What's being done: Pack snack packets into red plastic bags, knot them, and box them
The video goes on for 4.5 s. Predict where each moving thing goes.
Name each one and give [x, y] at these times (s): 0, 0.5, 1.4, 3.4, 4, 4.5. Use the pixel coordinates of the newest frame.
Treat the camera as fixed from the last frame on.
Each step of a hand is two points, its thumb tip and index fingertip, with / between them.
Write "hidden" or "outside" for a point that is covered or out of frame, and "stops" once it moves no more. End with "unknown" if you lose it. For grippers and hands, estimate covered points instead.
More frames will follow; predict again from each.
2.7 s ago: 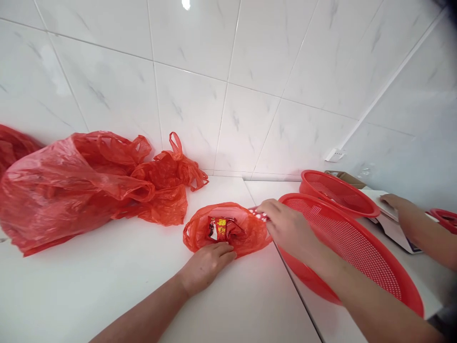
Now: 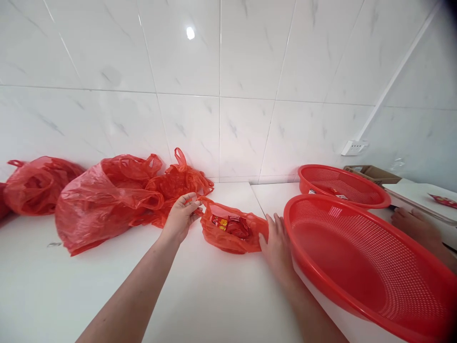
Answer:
small red plastic bag: [232, 230] [226, 221] [229, 219] [228, 229] [229, 237] [226, 235]
left hand: [201, 201]/[196, 194] [208, 170]/[203, 159] [200, 221]/[187, 199] [220, 209]/[221, 215] [229, 213]/[225, 200] [222, 206]/[228, 207]
right hand: [263, 233]/[266, 216] [267, 207]/[268, 213] [256, 214]/[267, 201] [231, 210]/[226, 211] [226, 211]/[230, 217] [232, 210]/[224, 206]

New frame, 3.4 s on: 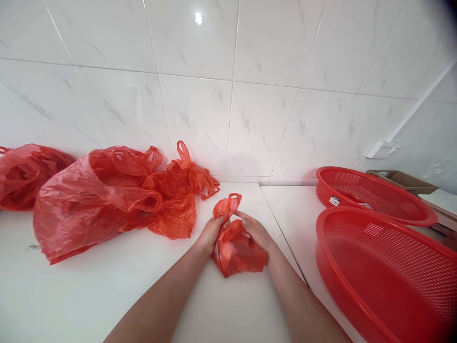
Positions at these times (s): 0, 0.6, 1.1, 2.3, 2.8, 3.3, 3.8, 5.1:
small red plastic bag: [238, 243] [238, 252] [235, 251] [241, 245] [243, 242] [244, 234] [244, 243] hidden
left hand: [229, 217]/[229, 223] [239, 223]/[234, 205] [231, 214]/[237, 214] [236, 224]/[234, 224] [224, 217]/[222, 220] [207, 207]/[207, 216] [244, 240]/[241, 220] unknown
right hand: [243, 220]/[236, 220] [236, 220]/[240, 227] [243, 220]/[233, 213] [248, 220]/[249, 215] [273, 211]/[271, 206] [283, 208]/[279, 210] [238, 226]/[237, 222] unknown

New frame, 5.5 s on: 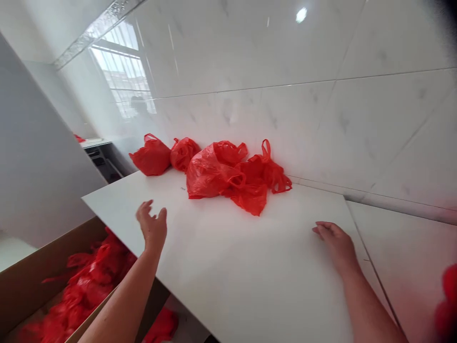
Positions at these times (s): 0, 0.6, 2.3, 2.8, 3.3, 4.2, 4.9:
small red plastic bag: [251, 197] [295, 209] hidden [285, 229] [282, 210] [321, 249] [304, 219]
right hand: [318, 226]/[316, 224] [308, 217]/[310, 214] unknown

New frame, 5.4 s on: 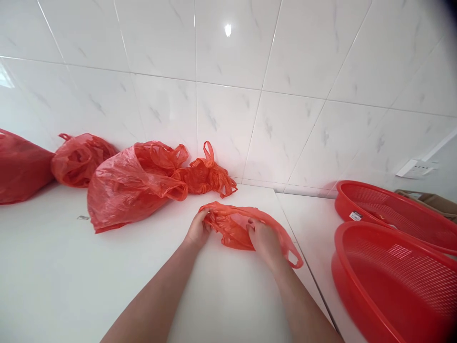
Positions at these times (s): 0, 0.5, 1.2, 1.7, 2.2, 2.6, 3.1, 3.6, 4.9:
small red plastic bag: [244, 228] [238, 226] [234, 246] [237, 236] [242, 234] [236, 238] [227, 228] [225, 222] [225, 220]
red plastic basket with white label: [396, 212] [396, 212] [396, 212] [396, 212] [396, 212] [396, 212] [396, 212] [396, 212] [345, 209]
left hand: [211, 209]/[215, 209] [205, 206]/[197, 197] [217, 295]/[232, 244] [237, 241]/[240, 223] [237, 236]/[246, 227] unknown
right hand: [249, 227]/[247, 226] [248, 231]/[249, 235] [247, 232]/[250, 236] unknown

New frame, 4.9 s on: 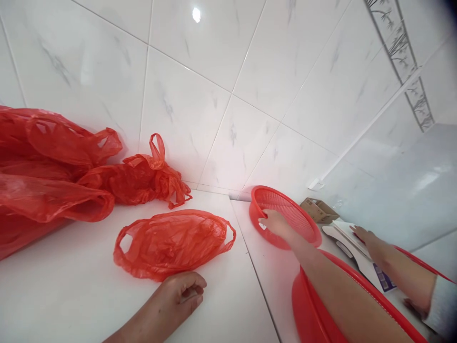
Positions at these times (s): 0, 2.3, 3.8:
small red plastic bag: [174, 245] hidden [194, 281]
red plastic basket with white label: [284, 218] outside outside
right hand: [260, 218]/[261, 221] outside/[309, 334] [253, 260]/[241, 240]

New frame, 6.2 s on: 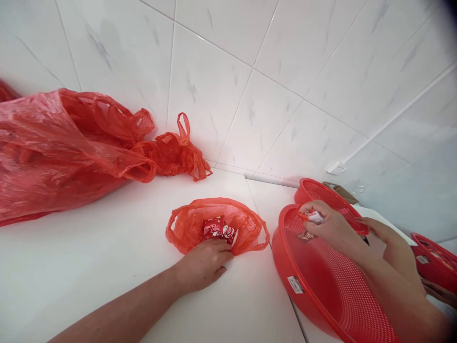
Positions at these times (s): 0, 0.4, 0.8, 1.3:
handful of mixed snack packets: [310, 221] [231, 234] [229, 228] [228, 221]
right hand: [306, 223]/[300, 215] [240, 236]/[231, 238] [234, 222]/[226, 222] [235, 214]/[222, 207]

